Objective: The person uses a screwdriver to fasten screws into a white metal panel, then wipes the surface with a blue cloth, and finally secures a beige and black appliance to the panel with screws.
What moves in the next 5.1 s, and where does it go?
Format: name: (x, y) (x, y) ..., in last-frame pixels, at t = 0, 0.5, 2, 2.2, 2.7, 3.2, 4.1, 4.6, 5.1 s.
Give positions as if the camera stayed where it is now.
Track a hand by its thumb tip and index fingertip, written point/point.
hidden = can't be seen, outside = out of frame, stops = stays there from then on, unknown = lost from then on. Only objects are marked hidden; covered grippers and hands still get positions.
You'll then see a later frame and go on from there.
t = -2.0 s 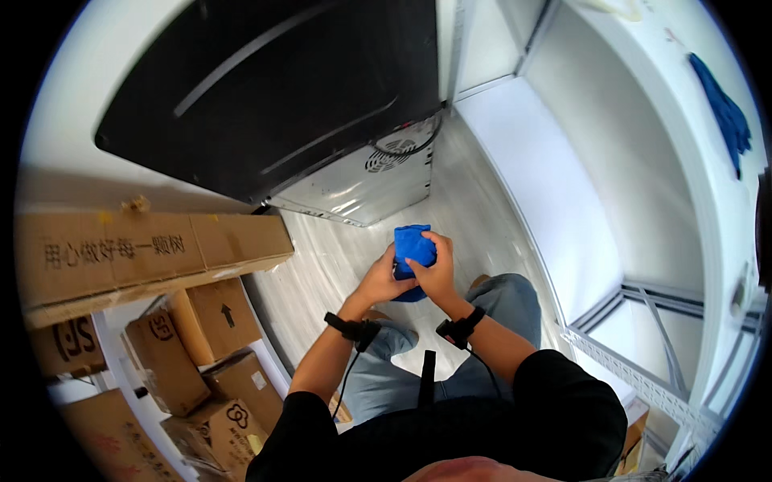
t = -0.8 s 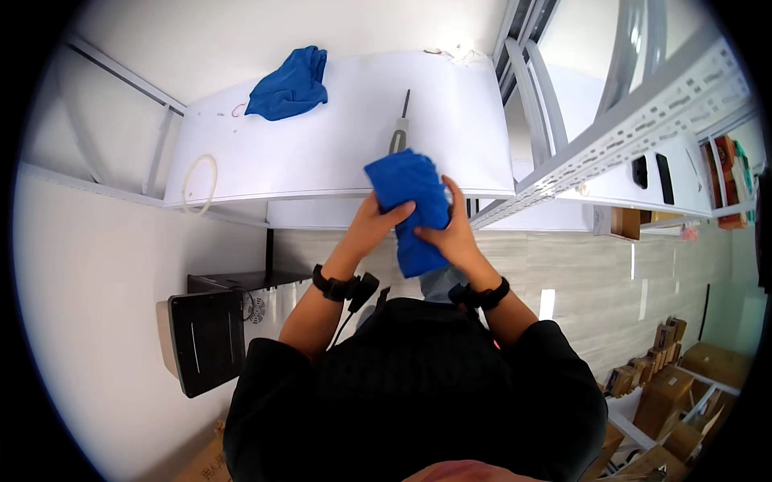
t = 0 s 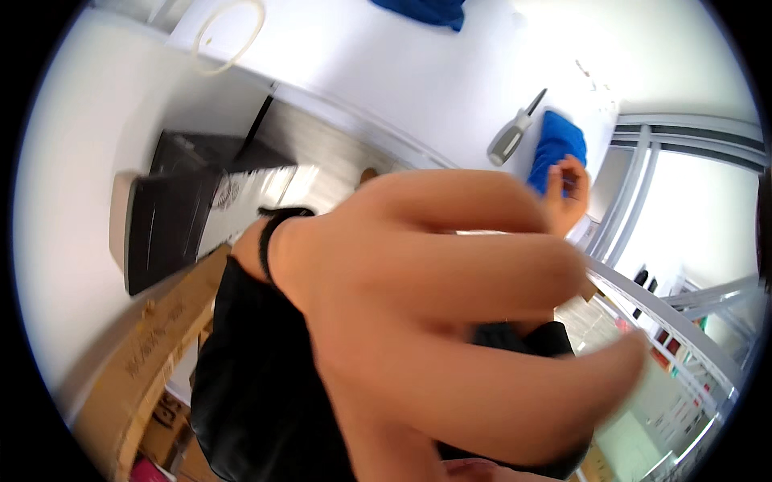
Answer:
gray-handled screwdriver: (517, 128) (534, 114) (179, 254) stops
left hand: (551, 338)/(589, 294) (313, 159)/(312, 144) (155, 233)/(157, 215) (154, 234)/(156, 215) (154, 233)/(156, 214) (168, 240)/(174, 227) stops
right hand: (546, 166)/(566, 155) (504, 132)/(541, 118) (185, 263)/(183, 252) (185, 262)/(184, 251) (182, 265)/(181, 249) (182, 269)/(179, 249) (192, 275)/(187, 248) stops

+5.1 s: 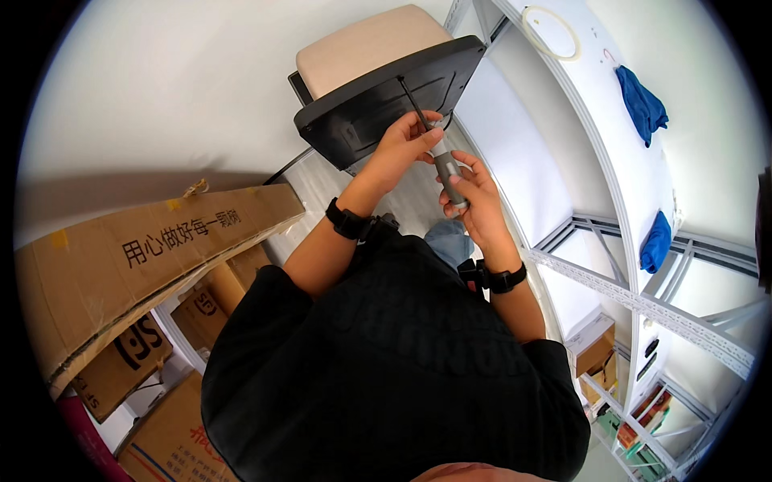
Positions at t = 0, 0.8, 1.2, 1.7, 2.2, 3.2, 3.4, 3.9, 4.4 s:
gray-handled screwdriver: (438, 147) (439, 145) (440, 148) (438, 149) (436, 150) (443, 157) (458, 165) (576, 194) (620, 219)
small black screw: hidden hidden hidden hidden hidden (402, 86) (421, 99) (579, 131) (626, 154)
left hand: (437, 130)/(440, 119) (437, 131)/(440, 117) (440, 137)/(441, 124) (438, 140)/(442, 124) (437, 138)/(439, 120) (392, 92)/(411, 88) (410, 99)/(423, 96) (563, 119)/(567, 123) (622, 148)/(621, 147)
right hand: (454, 175)/(451, 155) (459, 170)/(452, 152) (448, 179)/(454, 153) (456, 170)/(450, 153) (444, 177)/(445, 154) (464, 176)/(453, 161) (481, 185)/(468, 170) (584, 213)/(574, 199) (622, 235)/(618, 225)

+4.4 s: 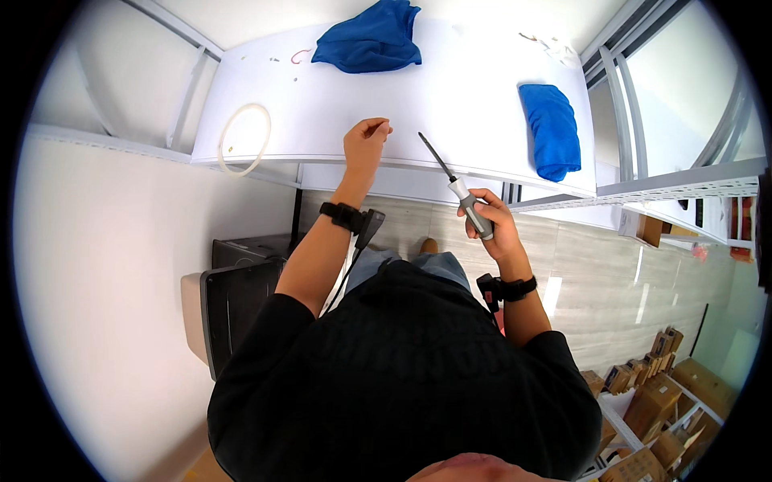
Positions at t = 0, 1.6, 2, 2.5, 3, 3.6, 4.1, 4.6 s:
gray-handled screwdriver: (460, 189) (353, 210) (274, 276) (263, 286) stops
small black screw: (388, 129) (409, 104) stops
left hand: (385, 124)/(387, 121) (303, 192)/(316, 184) (234, 273)/(239, 258) (231, 276)/(231, 259) stops
right hand: (477, 204)/(467, 193) (379, 219)/(364, 209) (288, 281)/(284, 272) (274, 293)/(271, 284) (268, 295)/(265, 284) (265, 300)/(262, 284) (275, 300)/(270, 283) (273, 300)/(269, 284)

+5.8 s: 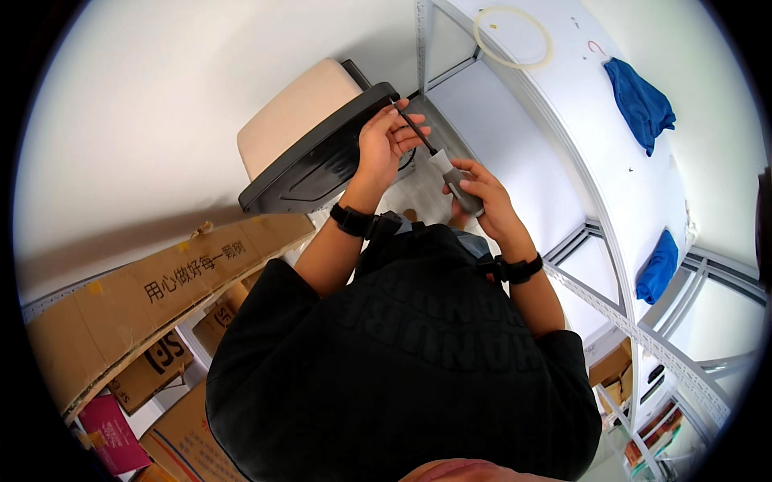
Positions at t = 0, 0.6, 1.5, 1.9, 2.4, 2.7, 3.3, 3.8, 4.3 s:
gray-handled screwdriver: (442, 161) (517, 205) (636, 248) (636, 242) (614, 215) (517, 211) (317, 250) (303, 247) (302, 241)
small black screw: (393, 102) (498, 136) (634, 195) (635, 196) (640, 198) (640, 198) hidden hidden hidden
left hand: (390, 109)/(406, 103) (490, 126)/(497, 131) (630, 195)/(629, 192) (631, 195)/(630, 190) (606, 170)/(604, 163) (472, 167)/(479, 161) (274, 210)/(283, 194) (269, 200)/(280, 189) (267, 195)/(283, 186)
right hand: (464, 181)/(450, 164) (532, 228)/(521, 208) (636, 267)/(634, 252) (637, 260)/(634, 246) (621, 239)/(613, 215) (537, 236)/(520, 208) (331, 274)/(324, 257) (314, 271)/(307, 255) (314, 263)/(305, 252)

